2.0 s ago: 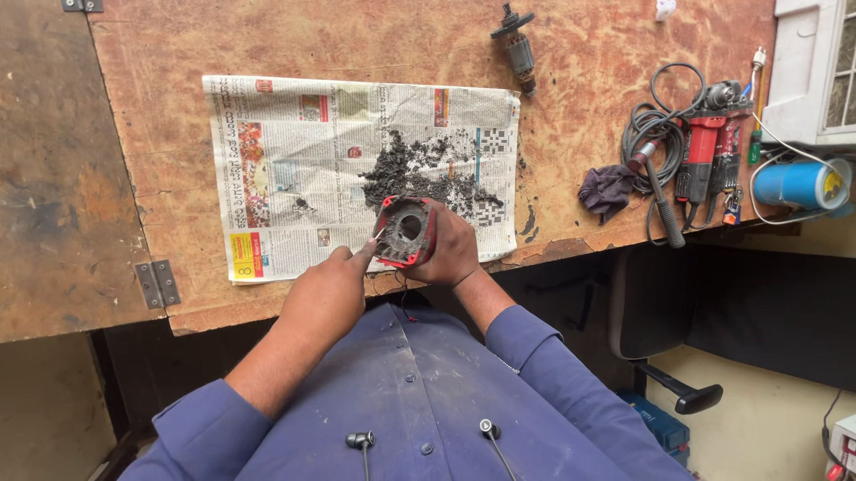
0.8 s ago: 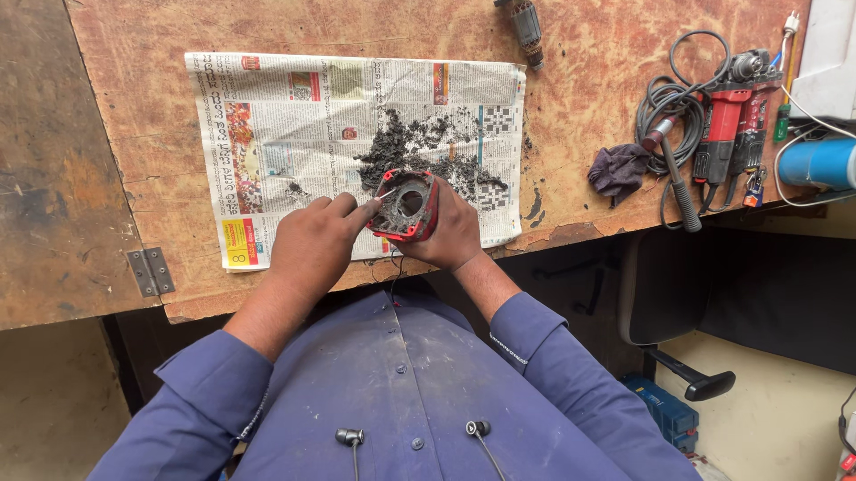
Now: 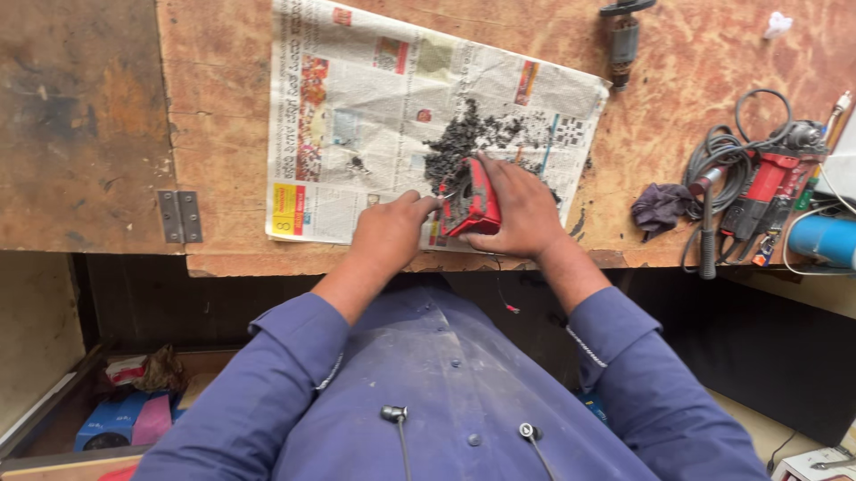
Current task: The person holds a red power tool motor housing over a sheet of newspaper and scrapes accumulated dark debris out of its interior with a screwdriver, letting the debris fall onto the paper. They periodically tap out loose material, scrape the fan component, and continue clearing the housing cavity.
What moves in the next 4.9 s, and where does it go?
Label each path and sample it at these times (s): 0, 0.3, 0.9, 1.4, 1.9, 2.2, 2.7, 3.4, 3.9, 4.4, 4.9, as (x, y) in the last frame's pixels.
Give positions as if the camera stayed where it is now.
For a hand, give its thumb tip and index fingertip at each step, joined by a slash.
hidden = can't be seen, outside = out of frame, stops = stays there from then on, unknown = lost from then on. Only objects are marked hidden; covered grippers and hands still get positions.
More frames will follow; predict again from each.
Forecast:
red motor housing: (472, 199) (486, 189) (482, 187) (476, 189) (471, 193) (466, 195) (462, 196) (458, 205) (454, 210) stops
green-handled screwdriver: (431, 203) (445, 203) (440, 185) (431, 179) (431, 206) (426, 200) (416, 196) (422, 209) (419, 229) (422, 213) (409, 229)
left hand: (420, 219)/(437, 205) (444, 214)/(451, 199) (432, 201)/(449, 177) (432, 188)/(444, 174) (418, 212)/(440, 201) (409, 213)/(426, 201) (402, 214)/(419, 196) (403, 228)/(425, 206) (403, 243)/(422, 217) (410, 227)/(428, 207) (411, 227)/(408, 226)
right hand: (467, 238)/(481, 150) (480, 234)/(495, 137) (472, 231)/(492, 137) (463, 229)/(483, 131) (457, 232)/(481, 140) (455, 232)/(481, 143) (450, 235)/(479, 147) (447, 238)/(478, 160) (445, 240)/(473, 170) stops

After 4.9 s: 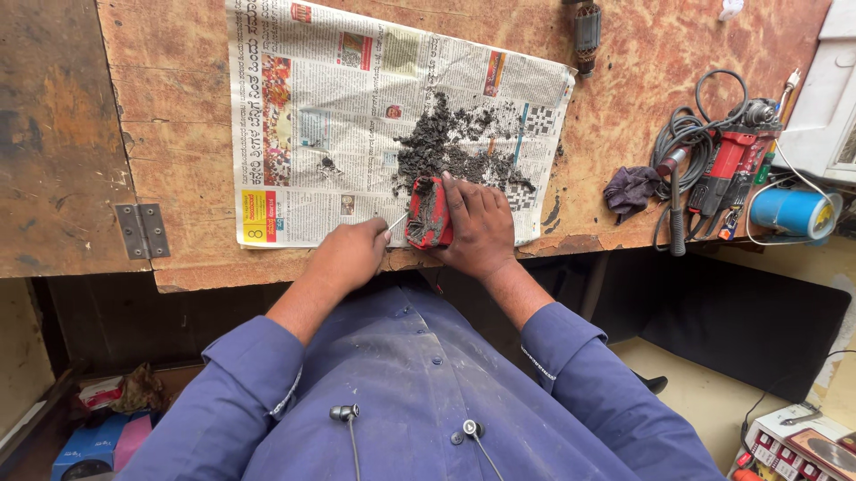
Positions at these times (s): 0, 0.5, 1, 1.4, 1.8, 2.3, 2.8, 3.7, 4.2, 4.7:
red motor housing: (429, 214) (428, 216) (453, 202) (456, 202) (456, 204) (452, 205) (465, 172) (473, 174) (473, 170) (453, 170)
green-handled screwdriver: (387, 232) (395, 228) (424, 216) (423, 210) (428, 207) (428, 227) (426, 189) (441, 180) (431, 178) (412, 187)
left hand: (388, 230)/(385, 229) (398, 229)/(393, 233) (414, 222)/(417, 220) (431, 213)/(426, 217) (431, 212)/(427, 218) (424, 228)/(423, 227) (428, 202)/(417, 201) (433, 200)/(439, 183) (421, 204)/(432, 178) (408, 205)/(413, 182)
right hand: (418, 240)/(447, 174) (420, 245)/(445, 178) (446, 239)/(470, 155) (446, 237)/(474, 155) (446, 235)/(475, 155) (440, 234)/(471, 157) (460, 210)/(471, 128) (455, 208)/(484, 120) (449, 204)/(483, 133) (433, 206)/(462, 134)

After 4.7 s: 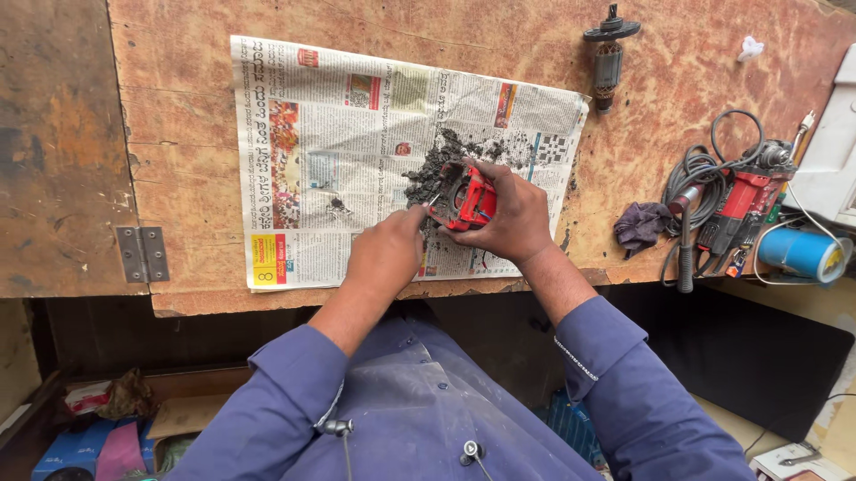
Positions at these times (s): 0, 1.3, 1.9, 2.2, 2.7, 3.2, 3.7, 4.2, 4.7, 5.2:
red motor housing: (465, 198) (483, 190) (484, 190) (484, 190) (479, 192) (479, 193) (480, 194) (477, 193) (466, 186) (468, 164)
green-handled screwdriver: (421, 211) (446, 189) (433, 185) (443, 182) (433, 178) (430, 188) (433, 192) (423, 185) (341, 205) (315, 187)
left hand: (417, 229)/(423, 206) (446, 194)/(437, 192) (437, 191)/(416, 193) (446, 186)/(425, 189) (430, 178)/(410, 184) (433, 192)/(412, 195) (436, 192)/(412, 197) (424, 190)/(402, 196) (346, 221)/(344, 186) (321, 205)/(320, 166)
right hand: (443, 232)/(477, 163) (458, 223)/(501, 156) (459, 224)/(502, 158) (458, 225)/(500, 159) (454, 226)/(494, 158) (453, 224)/(494, 159) (455, 226)/(495, 160) (448, 226)/(491, 159) (467, 236)/(504, 165) (470, 213)/(507, 154)

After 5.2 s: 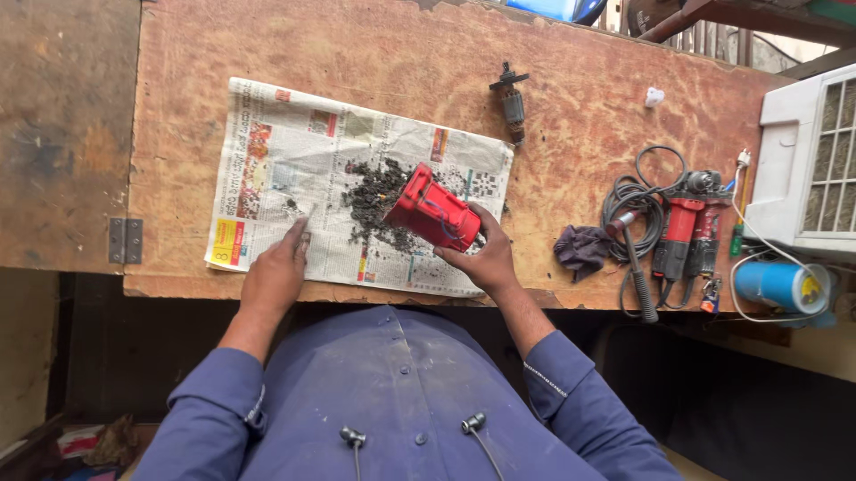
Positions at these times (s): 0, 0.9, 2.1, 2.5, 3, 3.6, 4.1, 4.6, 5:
red motor housing: (435, 212) (493, 185) (519, 160) (473, 175) (514, 158) (501, 171) (378, 247) (281, 225) (292, 229)
green-handled screwdriver: (302, 231) (304, 230) (304, 235) (302, 232) (304, 232) (309, 232) (278, 241) (286, 251) (333, 277)
left hand: (306, 247)/(308, 215) (308, 250)/(306, 208) (307, 255)/(303, 210) (307, 253)/(302, 206) (306, 252)/(302, 207) (313, 253)/(309, 207) (283, 251)/(283, 235) (281, 261)/(297, 251) (323, 286)/(323, 277)
right hand: (437, 254)/(470, 205) (486, 185)/(517, 138) (512, 163)/(558, 120) (445, 180)/(474, 129) (494, 156)/(551, 118) (527, 168)/(525, 151) (415, 236)/(425, 210) (358, 227)/(363, 200) (367, 284)/(368, 284)

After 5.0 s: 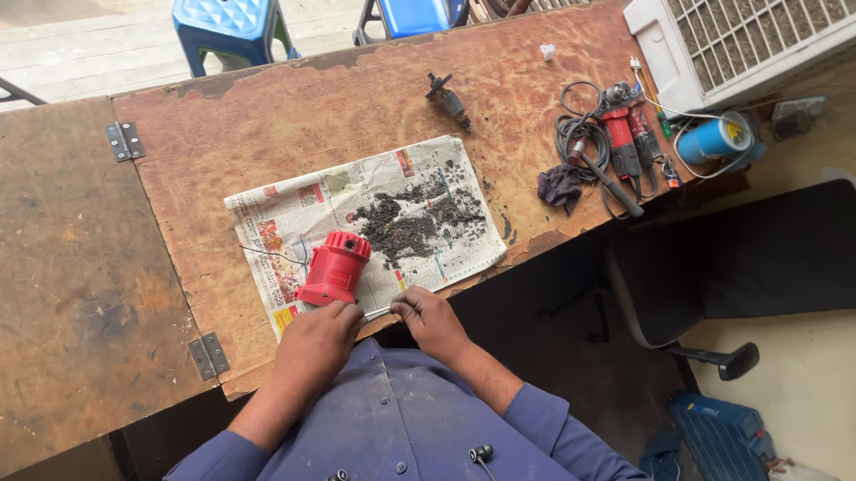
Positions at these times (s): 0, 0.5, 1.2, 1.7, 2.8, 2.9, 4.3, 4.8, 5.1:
green-handled screwdriver: (364, 315) (385, 282) (336, 315) (287, 340) (337, 333) (347, 324) (407, 311) (406, 312) (414, 303)
motor armature with fan: (448, 102) (448, 102) (448, 102) (448, 102) (429, 102) (427, 102) (469, 232) (465, 240) (480, 238)
left hand: (360, 326)/(355, 320) (385, 282)/(386, 284) (349, 301)/(340, 316) (298, 320)/(302, 320) (347, 314)/(346, 311) (355, 308)/(354, 305) (434, 284)/(425, 276) (426, 286)/(423, 281) (435, 279)/(434, 268)
right hand: (393, 307)/(394, 308) (433, 289)/(434, 311) (407, 254)/(409, 247) (402, 246)/(392, 234) (404, 117)/(439, 81) (401, 116)/(426, 77) (455, 284)/(449, 262) (452, 292)/(442, 270) (466, 307)/(442, 242)

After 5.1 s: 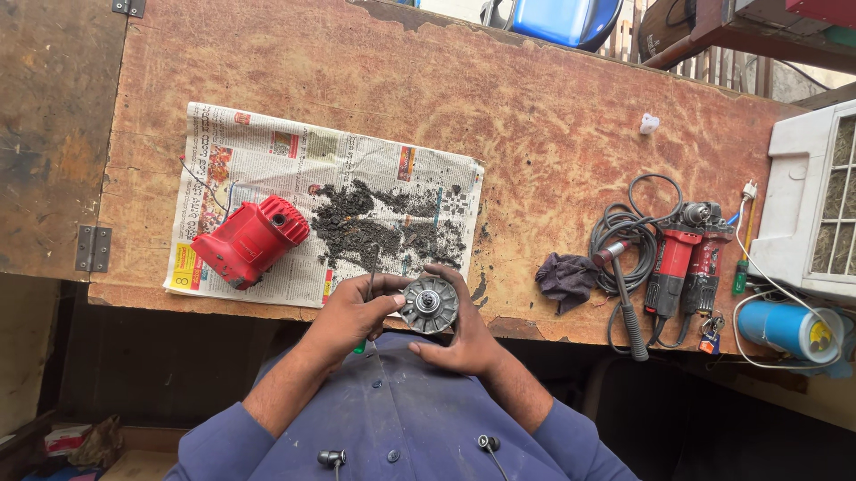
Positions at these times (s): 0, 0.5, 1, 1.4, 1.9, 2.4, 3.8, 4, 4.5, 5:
green-handled screwdriver: (366, 309) (385, 308) (386, 299) (384, 300) (387, 303) (382, 311) (370, 309) stops
motor armature with fan: (429, 303) (451, 289) (451, 283) (446, 282) (452, 276) (457, 285) (454, 291) (449, 293) (451, 293) (449, 299)
left hand: (401, 299)/(410, 286) (370, 338)/(391, 296) (360, 333)/(392, 291) (363, 334)/(390, 294) (365, 335)/(394, 295) (359, 331)/(398, 302) (348, 327)/(385, 298) stops
right hand: (414, 345)/(431, 266) (417, 305)/(462, 256) (416, 293)/(464, 250) (411, 295)/(458, 251) (418, 289)/(464, 245) (420, 306)/(464, 253) (417, 306)/(463, 256) (416, 309)/(458, 257) (417, 309)/(459, 256) (417, 316)/(455, 263)

